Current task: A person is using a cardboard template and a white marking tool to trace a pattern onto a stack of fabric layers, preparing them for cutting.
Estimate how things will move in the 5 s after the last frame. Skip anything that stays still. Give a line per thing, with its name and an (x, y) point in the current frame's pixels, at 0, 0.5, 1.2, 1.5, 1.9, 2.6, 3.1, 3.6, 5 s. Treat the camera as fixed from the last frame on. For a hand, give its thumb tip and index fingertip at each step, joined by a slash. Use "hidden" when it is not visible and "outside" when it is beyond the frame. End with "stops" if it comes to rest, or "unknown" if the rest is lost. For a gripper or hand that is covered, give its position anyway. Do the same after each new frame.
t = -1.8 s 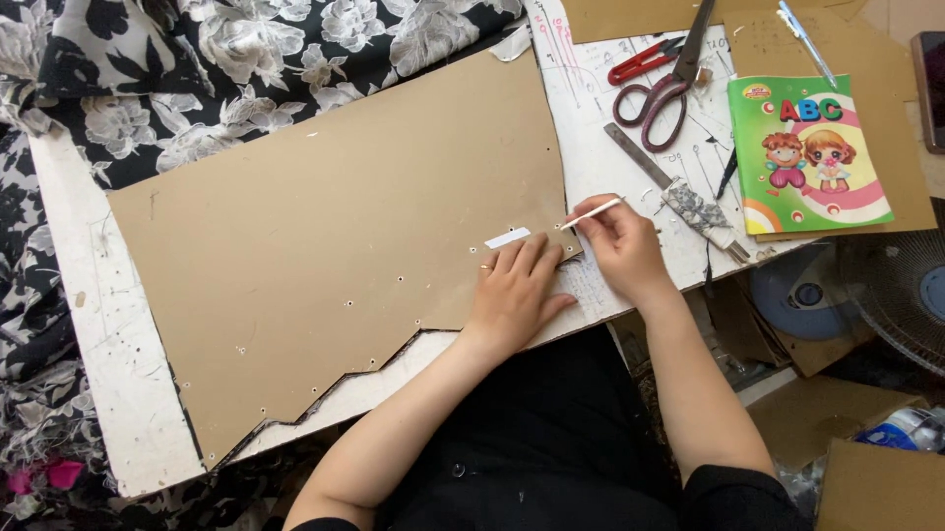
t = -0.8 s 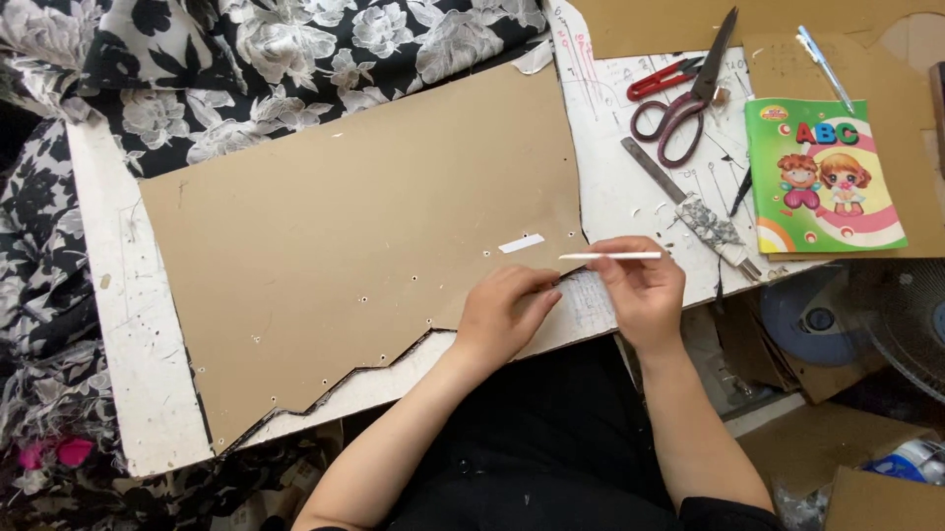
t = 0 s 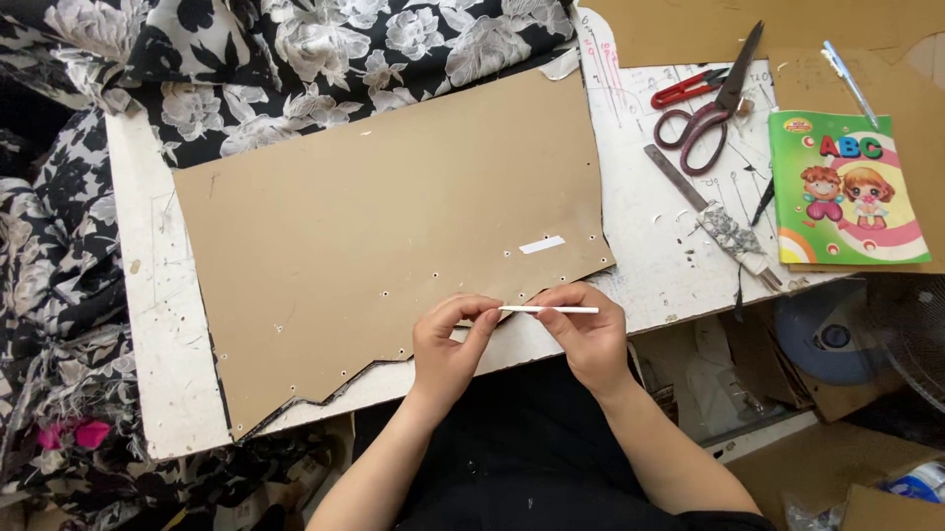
white marking pencil: (549, 308) (541, 321) (593, 230) (557, 228) (550, 233) (523, 242) (507, 246) (478, 240) (357, 278)
left hand: (501, 309)/(500, 303) (488, 320)/(494, 317) (502, 338)/(517, 317) (500, 301)/(500, 281) (498, 292)/(504, 268) (499, 292)/(505, 266) (500, 297)/(502, 270) (441, 314)/(446, 296) (371, 338)/(373, 317)
right hand: (538, 309)/(543, 305) (526, 324)/(530, 320) (581, 239)/(577, 228) (544, 236)/(543, 229) (545, 235)/(540, 235) (517, 247)/(515, 241) (498, 255)/(507, 256) (470, 249)/(465, 244) (340, 292)/(352, 293)

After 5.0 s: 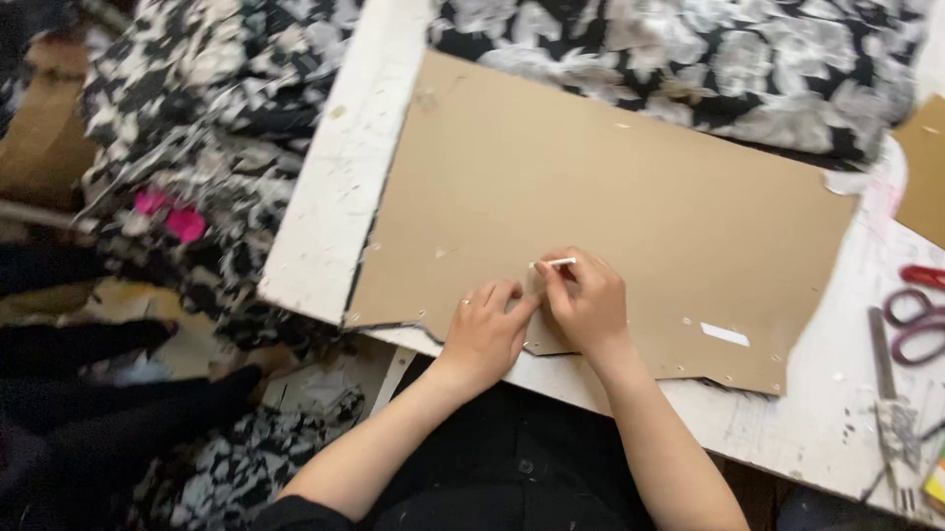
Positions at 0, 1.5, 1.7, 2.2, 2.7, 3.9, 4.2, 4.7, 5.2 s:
white marking pencil: (555, 263) (371, 278) (368, 300) (438, 287) (455, 296) (552, 346) (635, 343) (662, 349) (704, 372)
left hand: (517, 317)/(531, 300) (349, 286)/(365, 271) (357, 300)/(373, 273) (387, 314)/(383, 280) (423, 323)/(392, 280) (541, 399)/(539, 354) (567, 406)/(568, 357) (597, 414)/(600, 356) (657, 439)/(672, 380)
right hand: (533, 265)/(540, 272) (360, 281)/(360, 279) (361, 312)/(356, 308) (424, 300)/(419, 291) (445, 306)/(447, 306) (550, 346)/(551, 346) (622, 345)/(617, 339) (649, 348)/(648, 350) (694, 368)/(692, 365)

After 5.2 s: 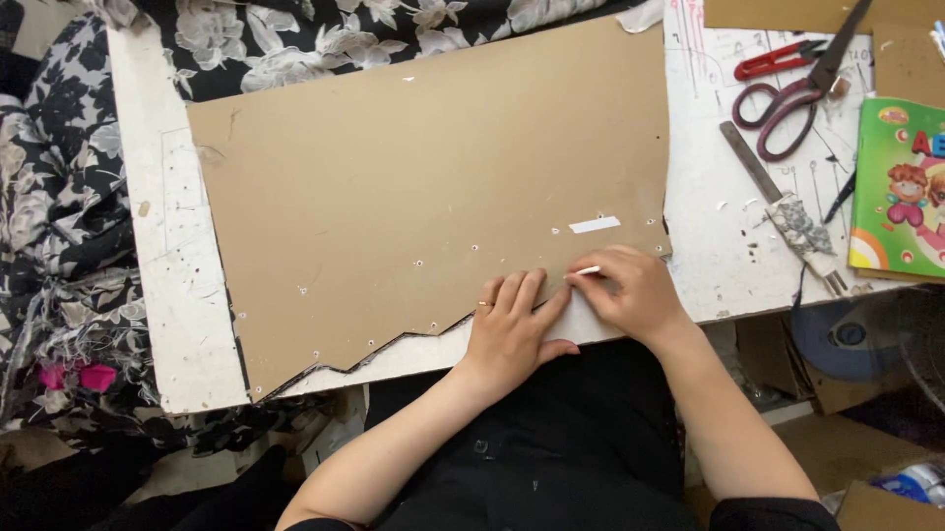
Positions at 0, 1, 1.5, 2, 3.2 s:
white marking pencil: (585, 271) (694, 244) (700, 234) hidden (726, 168)
left hand: (577, 352)/(565, 293) (639, 334)/(634, 269) (649, 325)/(643, 261) (524, 297)/(517, 277) (471, 299)/(464, 268)
right hand: (575, 273)/(572, 271) (681, 250)/(679, 241) (686, 240)/(692, 246) unknown

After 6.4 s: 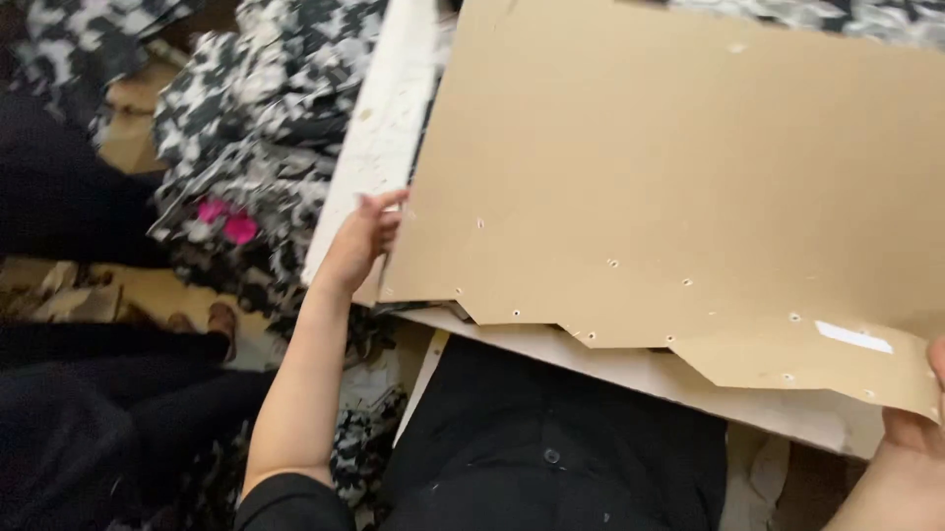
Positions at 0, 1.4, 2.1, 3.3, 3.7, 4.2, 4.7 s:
white marking pencil: hidden (875, 324) (852, 322) (854, 373) (862, 360) (839, 325) (790, 300)
brown cardboard template with zigzag edge: (687, 184) (614, 215) (608, 212) (617, 214) stops
left hand: (361, 197)/(401, 187) (394, 271)/(400, 248) (412, 279)/(390, 246) (745, 374)/(770, 364) (747, 370)/(769, 364) (744, 371)/(763, 365) (731, 370)/(751, 361)
right hand: (925, 367)/(930, 376) (820, 323)/(870, 278) (798, 320)/(863, 281) (840, 373)/(845, 366) (835, 351)/(837, 356) (818, 318)/(821, 326) (765, 296)/(778, 311)

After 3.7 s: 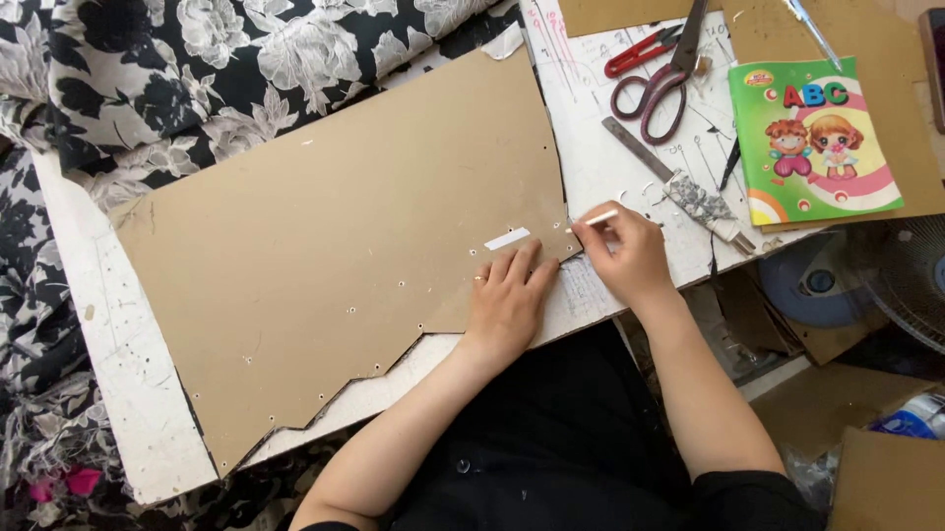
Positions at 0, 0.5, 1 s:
white marking pencil: (594, 221) (560, 208) (521, 212)
right hand: (574, 227)/(578, 230) (544, 213)/(551, 217) (503, 222)/(521, 226)

